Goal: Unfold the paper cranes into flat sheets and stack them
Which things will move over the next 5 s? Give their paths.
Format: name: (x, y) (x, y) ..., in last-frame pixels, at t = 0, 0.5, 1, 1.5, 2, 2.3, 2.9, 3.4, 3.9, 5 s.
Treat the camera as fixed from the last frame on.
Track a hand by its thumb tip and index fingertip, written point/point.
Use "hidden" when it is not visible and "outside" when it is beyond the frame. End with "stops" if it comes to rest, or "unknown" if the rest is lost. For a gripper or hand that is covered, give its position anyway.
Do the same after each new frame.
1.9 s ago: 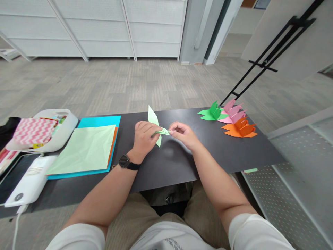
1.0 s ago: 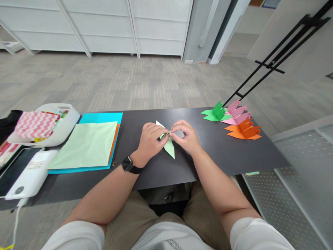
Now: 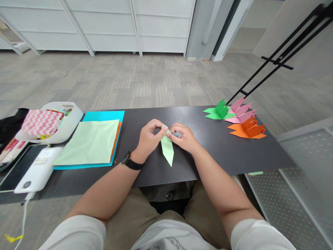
light green origami paper: (167, 147) (166, 147) (178, 127) (169, 127) (170, 125) (170, 126) (167, 126) (170, 128) (164, 125) (164, 130)
left hand: (166, 128)/(164, 131) (160, 123)/(161, 122) (170, 135)/(173, 133) (165, 127)/(166, 127) (171, 131)/(165, 126) (172, 132)/(166, 126) (170, 128)/(167, 128) (168, 126)/(167, 128) (167, 125)/(164, 129) (169, 131)/(167, 129)
right hand: (167, 135)/(170, 137) (165, 135)/(170, 138) (179, 121)/(180, 124) (176, 125)/(174, 123) (175, 126)/(174, 124) (171, 131)/(172, 127) (169, 132)/(170, 127) (173, 129)/(171, 123) (169, 132)/(171, 127) (172, 128)/(172, 130)

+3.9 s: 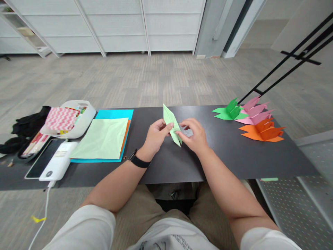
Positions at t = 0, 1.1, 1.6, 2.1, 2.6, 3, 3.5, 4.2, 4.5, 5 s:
light green origami paper: (172, 124) (171, 129) (174, 131) (175, 138) (175, 143) (173, 130) (171, 133) (180, 126) (183, 128) (183, 128)
left hand: (175, 124)/(171, 128) (177, 131)/(175, 128) (178, 132)/(177, 131) (178, 137)/(176, 137) (177, 140)/(176, 142) (178, 135)/(175, 132) (177, 132)/(172, 134) (175, 131)/(173, 131) (177, 133)/(177, 132) (178, 134)/(174, 132)
right hand: (177, 132)/(179, 127) (180, 128)/(180, 130) (179, 133)/(179, 134) (180, 134)/(177, 130) (181, 143)/(177, 138) (181, 137)/(186, 134) (176, 134)/(177, 135) (179, 129)/(179, 127) (179, 130)/(179, 128) (179, 132)/(177, 130)

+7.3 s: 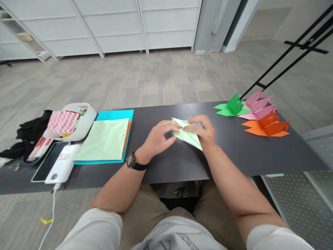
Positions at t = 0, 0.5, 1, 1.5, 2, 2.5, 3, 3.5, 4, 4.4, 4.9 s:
light green origami paper: (187, 135) (187, 134) (187, 129) (179, 126) (178, 125) (180, 125) (177, 124) (177, 125) (181, 126) (179, 131) (180, 132)
left hand: (176, 136)/(179, 134) (179, 137)/(178, 134) (175, 130)/(176, 131) (176, 127)/(172, 127) (175, 124)/(170, 119) (175, 128)/(174, 126) (177, 129)/(176, 124) (173, 127)/(177, 121) (176, 130)/(178, 124) (178, 128)/(175, 129) (180, 130)/(176, 124)
right hand: (184, 131)/(183, 130) (184, 131)/(183, 130) (180, 132)/(181, 130) (181, 127)/(185, 129) (184, 125)/(185, 119) (187, 124)/(187, 125) (184, 125)/(183, 125) (182, 128)/(180, 122) (186, 127)/(185, 128) (181, 128)/(184, 129) (182, 125)/(186, 130)

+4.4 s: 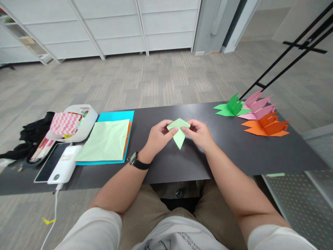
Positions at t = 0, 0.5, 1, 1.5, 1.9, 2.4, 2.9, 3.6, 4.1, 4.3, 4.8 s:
light green origami paper: (179, 131) (180, 132) (179, 122) (176, 119) (176, 122) (179, 120) (185, 119) (186, 124) (179, 129) stops
left hand: (177, 128)/(175, 129) (180, 130)/(176, 124) (175, 129)/(170, 122) (181, 131)/(175, 127) (181, 131)/(175, 126) (180, 131)/(174, 127) (168, 124)/(167, 125) (169, 128)/(166, 121) (167, 124)/(166, 124) (160, 118)/(160, 120) (157, 120)/(158, 116)
right hand: (180, 129)/(183, 130) (182, 125)/(186, 131) (180, 126)/(181, 127) (180, 128)/(178, 121) (181, 128)/(177, 122) (191, 119)/(187, 118) (200, 116)/(201, 112) (202, 116)/(204, 113) (191, 124)/(192, 118) (194, 124)/(194, 116) (198, 117)/(199, 114)

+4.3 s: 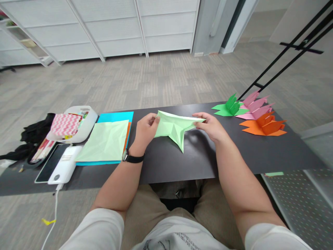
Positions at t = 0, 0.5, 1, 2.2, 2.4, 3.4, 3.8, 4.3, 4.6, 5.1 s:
light green origami paper: (176, 127) (176, 129) (177, 129) (176, 135) (177, 139) (175, 139) stops
left hand: (159, 118)/(159, 120) (156, 120)/(157, 117) (160, 119)/(157, 125) (173, 143)/(173, 128) (171, 149)/(172, 133) (171, 140)/(168, 124) (178, 162)/(182, 154) (178, 155)/(177, 155) (183, 157)/(181, 151) (188, 152)/(188, 152)
right hand: (192, 124)/(193, 116) (196, 117)/(197, 114) (199, 114)/(201, 115) (190, 139)/(184, 130) (186, 145)/(181, 132) (188, 147)/(183, 129) (188, 147)/(183, 129) (195, 155)/(189, 140) (197, 150)/(194, 151) (196, 151)/(193, 153)

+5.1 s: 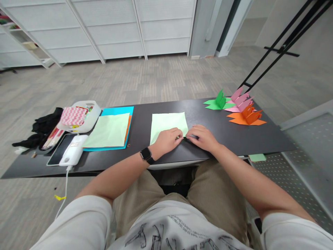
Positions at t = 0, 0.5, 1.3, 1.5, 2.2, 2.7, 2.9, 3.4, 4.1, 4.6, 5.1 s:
light green origami paper: (169, 126) (175, 123) (180, 124) (180, 123) (180, 123) (176, 123) stops
left hand: (181, 138)/(181, 138) (174, 138)/(172, 140) (168, 127)/(170, 126) (175, 132)/(179, 127) (174, 138)/(177, 127) (162, 134)/(167, 125) (158, 134)/(164, 126) (163, 122)/(166, 113) (179, 127)/(178, 115) (164, 113)/(161, 105) (163, 111)/(158, 102)
right hand: (188, 137)/(186, 139) (189, 139)/(187, 142) (189, 131)/(186, 132) (183, 135)/(181, 129) (184, 144)/(181, 129) (186, 138)/(183, 127) (187, 140)/(182, 128) (186, 141)/(182, 128) (183, 129)/(185, 116) stops

